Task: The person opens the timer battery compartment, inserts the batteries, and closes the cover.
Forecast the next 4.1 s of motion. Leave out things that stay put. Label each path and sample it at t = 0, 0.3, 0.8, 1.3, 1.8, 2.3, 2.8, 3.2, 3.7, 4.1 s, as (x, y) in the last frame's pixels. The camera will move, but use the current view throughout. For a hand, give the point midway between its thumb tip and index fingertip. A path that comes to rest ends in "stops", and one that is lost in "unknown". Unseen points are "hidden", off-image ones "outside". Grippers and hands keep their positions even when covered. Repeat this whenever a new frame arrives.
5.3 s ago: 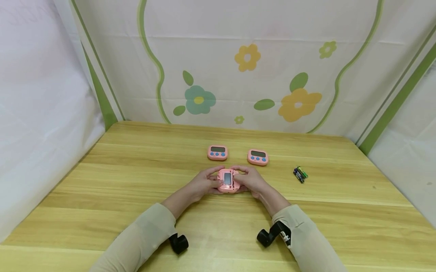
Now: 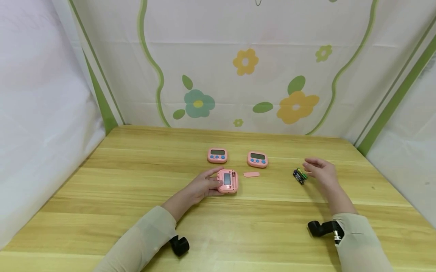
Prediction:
green and yellow battery: (303, 173) (303, 173) (302, 173) (301, 172) (301, 172) (302, 172) (303, 172) (305, 170) (300, 165) (285, 160)
right hand: (305, 162) (309, 167) (306, 171) (306, 173) (306, 174) (306, 175) (306, 174) (310, 172) (304, 166) (289, 161)

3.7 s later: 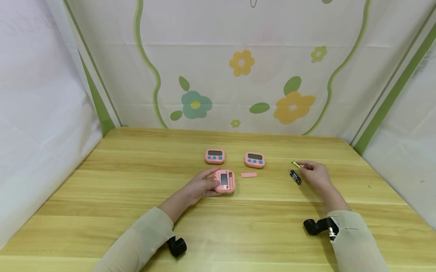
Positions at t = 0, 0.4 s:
green and yellow battery: (296, 165) (282, 160)
right hand: (301, 166) (285, 161)

